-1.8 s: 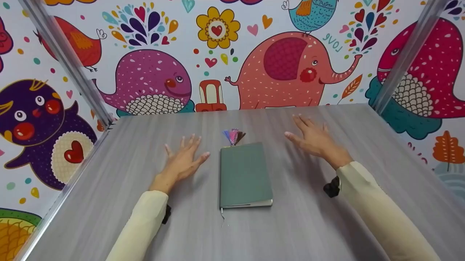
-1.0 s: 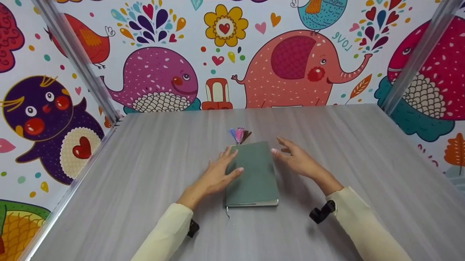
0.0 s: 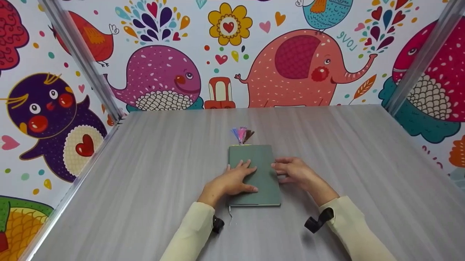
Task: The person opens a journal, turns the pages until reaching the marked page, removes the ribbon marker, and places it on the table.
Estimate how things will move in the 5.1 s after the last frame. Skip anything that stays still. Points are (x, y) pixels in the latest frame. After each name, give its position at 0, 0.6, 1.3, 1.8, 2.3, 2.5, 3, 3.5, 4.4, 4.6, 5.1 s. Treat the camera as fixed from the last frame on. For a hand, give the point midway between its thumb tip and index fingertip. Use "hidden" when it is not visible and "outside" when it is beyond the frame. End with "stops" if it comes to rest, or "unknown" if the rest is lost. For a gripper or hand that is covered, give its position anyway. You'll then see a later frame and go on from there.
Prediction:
green journal: (254, 175) (254, 175) (253, 174) (253, 173) (251, 173) (248, 173) (233, 172) (230, 174) stops
right hand: (273, 166) (273, 163) (268, 154) (261, 154) (260, 162) (262, 164) (258, 172) (256, 181) (256, 185) (257, 186) (256, 195)

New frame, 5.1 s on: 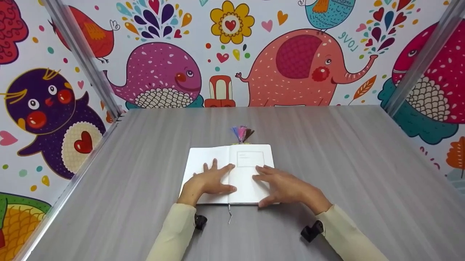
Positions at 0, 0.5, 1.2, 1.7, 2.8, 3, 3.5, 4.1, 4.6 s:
right hand: (256, 194) (257, 196) (266, 170) (270, 159) (260, 157) (247, 160) (225, 181) (223, 197) (226, 202)

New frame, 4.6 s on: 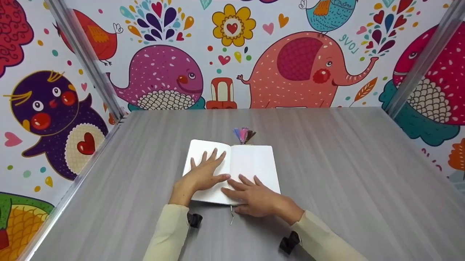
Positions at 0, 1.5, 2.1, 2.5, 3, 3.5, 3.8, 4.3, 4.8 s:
left hand: (226, 167) (223, 176) unknown
right hand: (228, 203) (260, 200) (261, 198) (265, 195) (266, 177) (265, 168) (267, 167) (262, 165) (243, 160)

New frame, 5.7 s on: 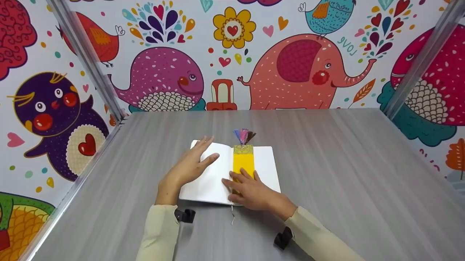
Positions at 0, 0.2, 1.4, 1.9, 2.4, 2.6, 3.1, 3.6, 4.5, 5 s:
yellow bookmark with tassel: (244, 172) (244, 172) (244, 174) (244, 175) (243, 180) (246, 176) (246, 143) (270, 121) (303, 148) (307, 167)
left hand: (216, 150) (217, 161) (215, 179) unknown

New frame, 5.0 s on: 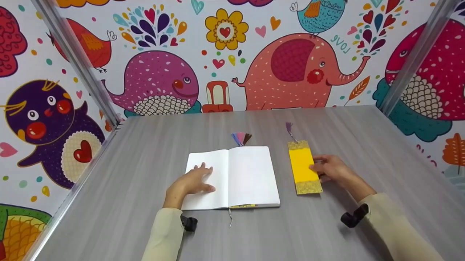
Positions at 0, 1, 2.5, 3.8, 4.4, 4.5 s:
right hand: (309, 166) (289, 161) (253, 202) (266, 165) stops

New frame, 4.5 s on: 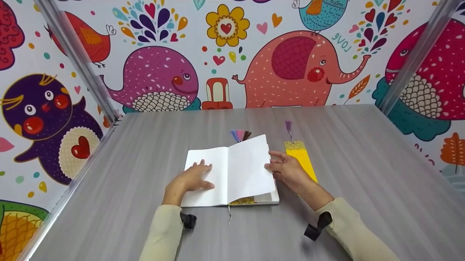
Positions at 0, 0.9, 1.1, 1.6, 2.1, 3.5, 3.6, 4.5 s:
yellow bookmark with tassel: (243, 200) (243, 200) (243, 200) (243, 200) (243, 200) (243, 200) (243, 200) (242, 175)
left hand: (212, 179) (212, 178) (210, 172) (202, 141) (218, 152) (218, 185) (217, 185) unknown
right hand: (266, 161) (242, 160) (235, 168) (227, 189) (226, 195) (236, 200) (237, 200) (246, 175)

